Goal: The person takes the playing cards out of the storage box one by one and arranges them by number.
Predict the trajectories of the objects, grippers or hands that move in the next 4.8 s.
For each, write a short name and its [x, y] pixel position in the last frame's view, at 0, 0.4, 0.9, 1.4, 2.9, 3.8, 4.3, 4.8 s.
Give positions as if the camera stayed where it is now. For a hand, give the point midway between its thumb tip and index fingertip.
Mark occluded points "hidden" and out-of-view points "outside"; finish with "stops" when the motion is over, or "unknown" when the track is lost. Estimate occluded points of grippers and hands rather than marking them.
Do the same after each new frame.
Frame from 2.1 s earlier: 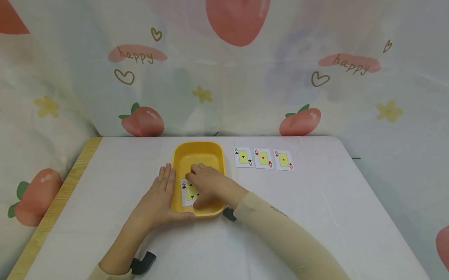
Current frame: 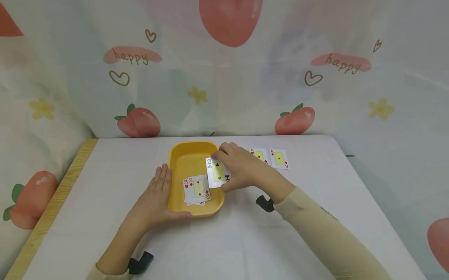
two of clubs card: [218, 172] [229, 170] [239, 174] [242, 178] stops
right hand: [226, 172] [236, 169] [245, 173] [249, 178] [249, 179] [248, 173] [249, 172] [250, 168]

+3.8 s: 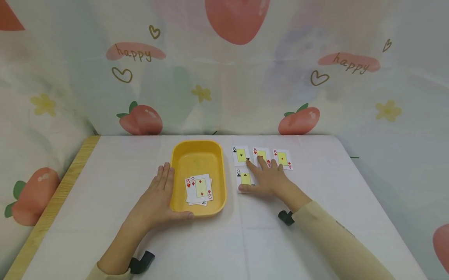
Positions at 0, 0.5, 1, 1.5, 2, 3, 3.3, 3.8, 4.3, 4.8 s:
two of clubs card: [246, 180] [246, 180] [246, 181] [246, 181] [246, 181] [245, 173] stops
right hand: [251, 173] [252, 172] [253, 168] [252, 164] [251, 166] [250, 172] [229, 168] [207, 186] [205, 189] [206, 190]

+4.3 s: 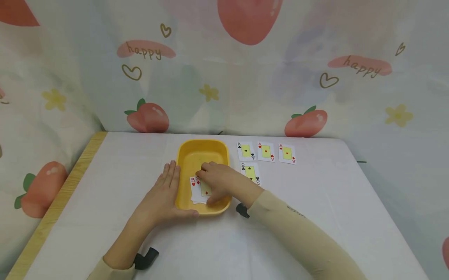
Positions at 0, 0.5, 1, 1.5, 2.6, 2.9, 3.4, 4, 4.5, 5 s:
two of diamonds card: [206, 187] [205, 189] [204, 189] [204, 189] [219, 173] [230, 166] [248, 166] [262, 169] [267, 170] [270, 173]
right hand: [210, 189] [211, 189] [209, 189] [209, 189] [224, 173] [236, 165] [252, 165] [266, 167] [272, 169] [275, 172]

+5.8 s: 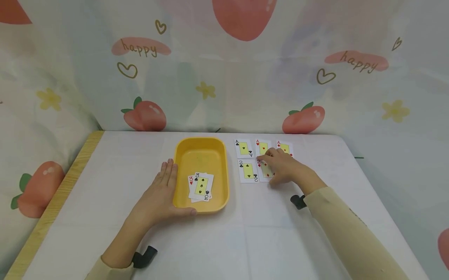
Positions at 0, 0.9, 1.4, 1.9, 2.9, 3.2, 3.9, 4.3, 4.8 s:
three of spades card: [201, 186] [201, 186] [201, 186] [201, 186] [200, 188] [200, 188] [200, 185] [199, 181] [209, 175]
right hand: [271, 169] [237, 166] [218, 177] [210, 183] [206, 188] [207, 186] [207, 185] [207, 181] [215, 176]

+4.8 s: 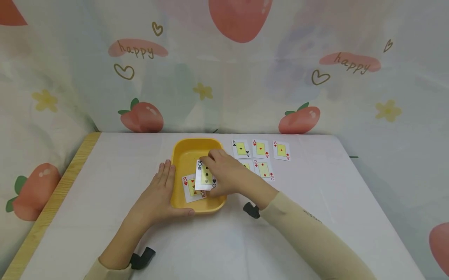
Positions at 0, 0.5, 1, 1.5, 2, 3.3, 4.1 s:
three of spades card: [206, 175] [218, 172] [228, 173] [238, 176] [245, 182] [251, 195] [250, 196]
right hand: [212, 176] [224, 172] [234, 172] [244, 175] [251, 181] [256, 194] [254, 194]

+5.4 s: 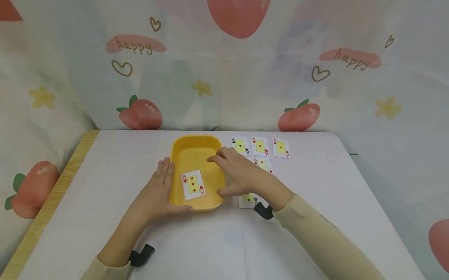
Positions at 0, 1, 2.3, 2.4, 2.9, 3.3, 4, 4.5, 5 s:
three of hearts card: [193, 184] [193, 184] [193, 184] [193, 184] [193, 187] [193, 189] [191, 199] [190, 205] [191, 204]
right hand: [221, 175] [205, 177] [200, 185] [200, 185] [201, 186] [200, 187] [200, 198] [200, 206] [200, 207]

